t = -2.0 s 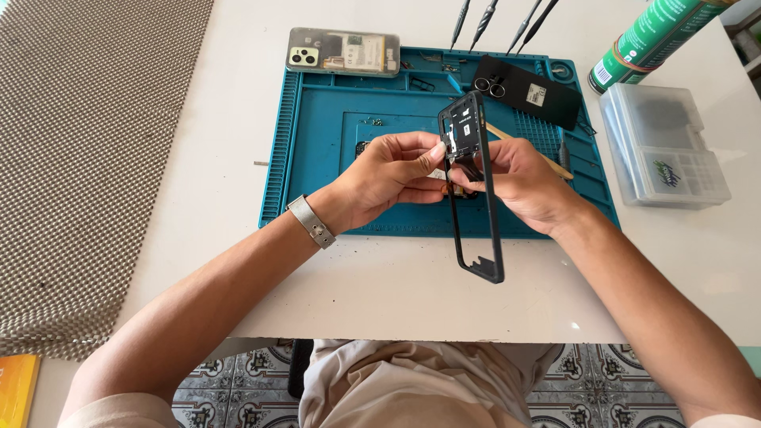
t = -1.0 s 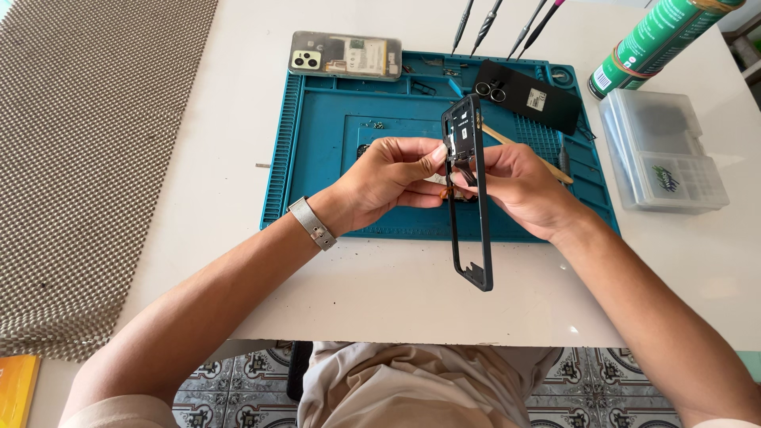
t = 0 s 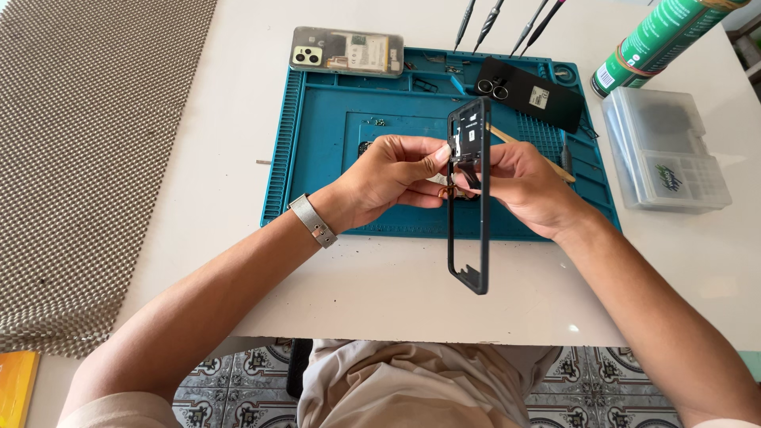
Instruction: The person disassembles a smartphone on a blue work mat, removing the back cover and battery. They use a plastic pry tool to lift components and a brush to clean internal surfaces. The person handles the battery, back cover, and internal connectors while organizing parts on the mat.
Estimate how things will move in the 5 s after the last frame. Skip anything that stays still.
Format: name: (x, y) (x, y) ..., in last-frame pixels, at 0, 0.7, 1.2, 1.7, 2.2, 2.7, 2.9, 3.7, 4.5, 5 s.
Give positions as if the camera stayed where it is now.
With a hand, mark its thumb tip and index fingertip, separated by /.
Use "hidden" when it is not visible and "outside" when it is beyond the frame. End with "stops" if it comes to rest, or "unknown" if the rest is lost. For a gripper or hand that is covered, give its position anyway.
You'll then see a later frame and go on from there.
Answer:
black phone midframe: (468, 194) (470, 194) (467, 200) (473, 193) (481, 182) (442, 186) (442, 186) (442, 171) (440, 153) (460, 132)
left hand: (443, 153)/(459, 159) (443, 153)/(458, 162) (446, 158)/(462, 162) (443, 151)/(457, 159) (451, 166)/(459, 164) (446, 165)/(460, 153) (447, 167)/(460, 153) (441, 154)/(451, 134) (429, 143)/(433, 118) (377, 78)/(401, 91)
right hand: (466, 182)/(457, 177) (465, 183)/(458, 180) (464, 188)/(455, 180) (460, 181)/(453, 177) (463, 175)/(457, 167) (462, 171)/(458, 169) (462, 170)/(457, 168) (467, 161)/(455, 160) (465, 162)/(450, 169) (493, 136)/(480, 142)

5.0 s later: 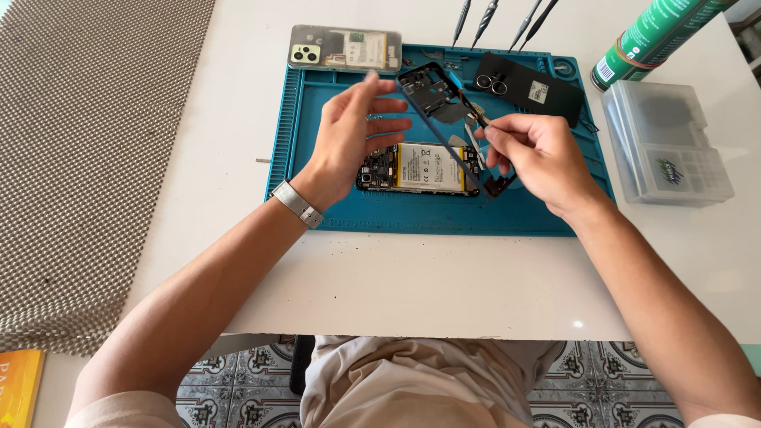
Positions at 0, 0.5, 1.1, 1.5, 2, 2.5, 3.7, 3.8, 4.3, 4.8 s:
black phone midframe: (457, 128) (483, 106) (496, 99) (467, 123) (448, 137) (411, 100) (399, 81) stops
left hand: (372, 76)/(397, 89) (372, 90)/(375, 102) (365, 138)/(386, 151) (399, 141)/(412, 99) (393, 128)/(404, 118) (366, 97)/(367, 91) (350, 102)/(363, 91) (348, 103)/(363, 92) (379, 111)/(370, 85) (386, 207)/(379, 130)
right hand: (489, 132)/(477, 137) (513, 113)/(502, 116) (536, 101)/(526, 103) (501, 123)/(494, 129) (482, 129)/(474, 135) (495, 121)/(496, 123) (498, 122)/(503, 125) (499, 122)/(504, 125) (476, 149)/(487, 127) (487, 136)/(495, 128)

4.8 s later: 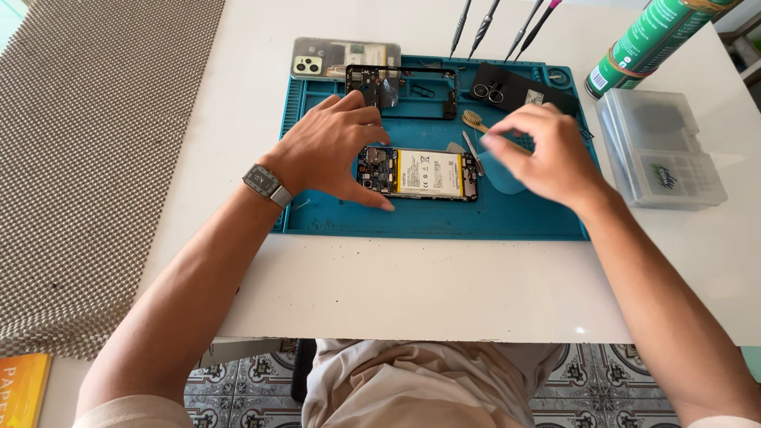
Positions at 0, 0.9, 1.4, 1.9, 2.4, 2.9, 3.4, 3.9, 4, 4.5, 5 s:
opened phone body with battery: (417, 172) (408, 185) (418, 183) (422, 173) (435, 132) (423, 150) (426, 169) (431, 175) stops
small gray metal pick: (454, 149) (454, 149) (454, 149) (457, 151) (463, 146) (470, 141) (478, 134) (472, 138) (470, 138) (468, 143) (467, 145)
left hand: (386, 215)/(379, 139) (375, 213)/(372, 154) (385, 209)/(378, 153) (385, 199)/(394, 135) (410, 129)/(411, 81) (431, 136)/(424, 117) (441, 151)/(445, 136) (447, 163)/(448, 142) (447, 162)/(447, 144) stops
right hand: (485, 144)/(493, 136) (507, 149)/(514, 146) (455, 162)/(458, 143) (464, 173)/(454, 149) (464, 170)/(479, 147) (470, 143)/(480, 133) (475, 140)/(475, 135) (468, 145)/(470, 132) (467, 145)/(469, 132) (469, 146)/(466, 136) (465, 149)/(465, 138)

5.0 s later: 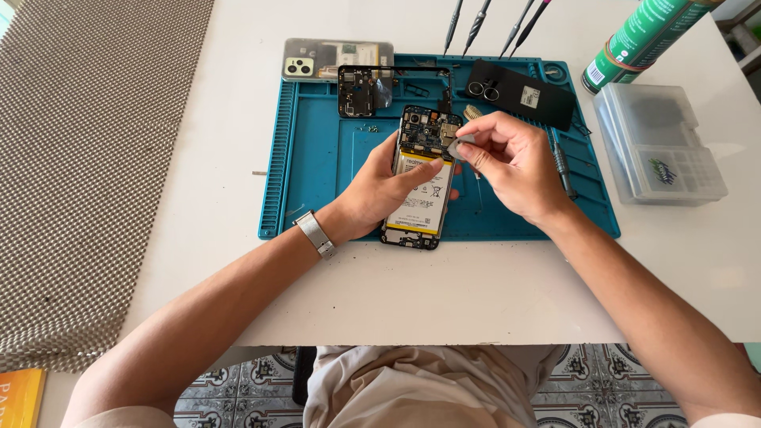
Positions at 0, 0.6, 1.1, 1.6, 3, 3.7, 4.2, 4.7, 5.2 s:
opened phone body with battery: (421, 177) (421, 179) (419, 183) (418, 188) (418, 188) (417, 192) stops
small gray metal pick: (460, 146) (454, 145) (454, 148) (452, 153) (455, 149) (452, 158) stops
left hand: (438, 163)/(437, 147) (440, 167)/(440, 149) (442, 170)/(444, 151) (441, 174)/(441, 159) (442, 175)/(445, 156) (442, 181)/(447, 165) stops
right hand: (458, 150)/(459, 139) (456, 151)/(453, 133) (455, 151)/(449, 135) (456, 152)/(447, 142) (457, 147)/(452, 133) (453, 155)/(444, 144) (453, 163)/(444, 152) (453, 163)/(446, 161) (451, 161)/(442, 153)

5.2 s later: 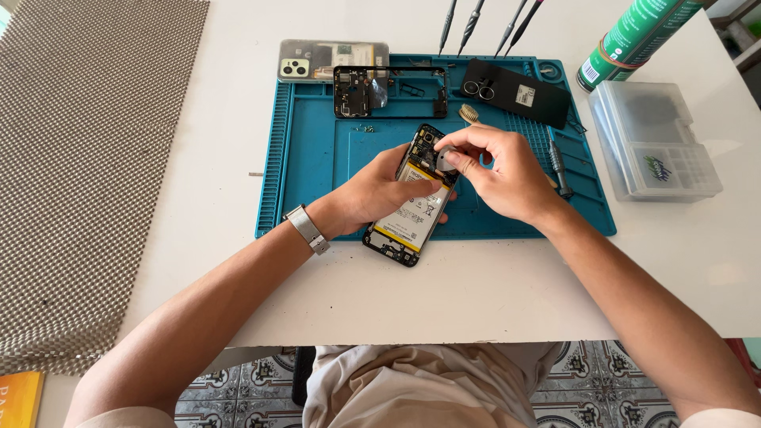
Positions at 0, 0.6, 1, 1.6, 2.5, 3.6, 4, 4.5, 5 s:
opened phone body with battery: (414, 195) (413, 197) (413, 197) (393, 157) (383, 179) (392, 174) stops
small gray metal pick: (446, 160) (445, 162) (446, 163) (472, 130) (463, 170) stops
blue plastic pry card: hidden hidden hidden (489, 166) (489, 166) (500, 137) (455, 169) (449, 179) (446, 171)
bamboo toothbrush: (505, 144) (505, 144) (505, 144) (505, 144) (505, 144) (503, 127) (510, 141) stops
left hand: (440, 184)/(441, 168) (438, 187)/(440, 170) (439, 185)/(440, 170) (402, 122)/(407, 137) (399, 205)/(394, 133) (410, 205)/(416, 137) (416, 206)/(417, 154) stops
right hand: (448, 159)/(439, 152) (443, 157)/(437, 154) (444, 155)/(438, 155) (477, 124)/(469, 113) (479, 154)/(478, 142) (504, 147)/(507, 137) (449, 158)/(440, 142) (439, 166)/(426, 155) (445, 159)/(433, 149)

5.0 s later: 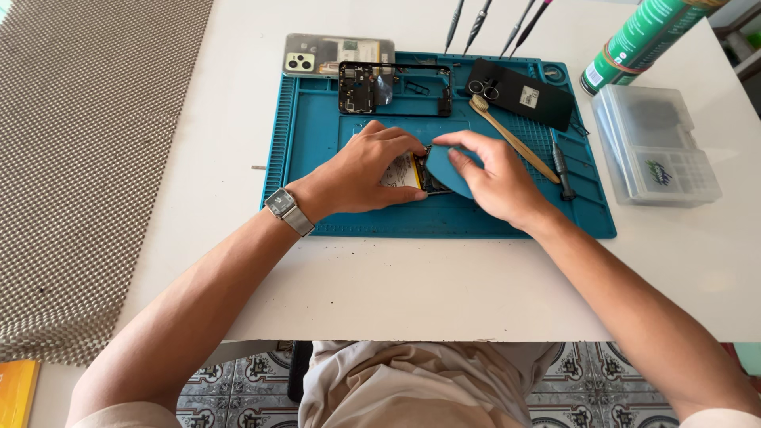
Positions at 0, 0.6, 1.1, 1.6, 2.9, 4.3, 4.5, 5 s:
opened phone body with battery: (400, 174) (401, 173) (399, 174) (402, 174) (402, 176) (436, 180) stops
blue plastic pry card: (453, 170) (455, 176) (451, 170) (448, 166) (488, 140) (520, 147) stops
left hand: (423, 200)/(422, 154) (424, 201)/(421, 157) (424, 202)/(422, 158) (423, 203)/(421, 150) (422, 208)/(424, 156) (416, 211)/(420, 134) (418, 210)/(410, 150) (410, 211)/(406, 149)
right hand: (451, 158)/(439, 148) (447, 164)/(433, 153) (446, 155)/(434, 145) (444, 150)/(434, 138) (489, 134)/(489, 113) (454, 156)/(455, 157) (452, 157)/(455, 157) (452, 162)/(454, 156)

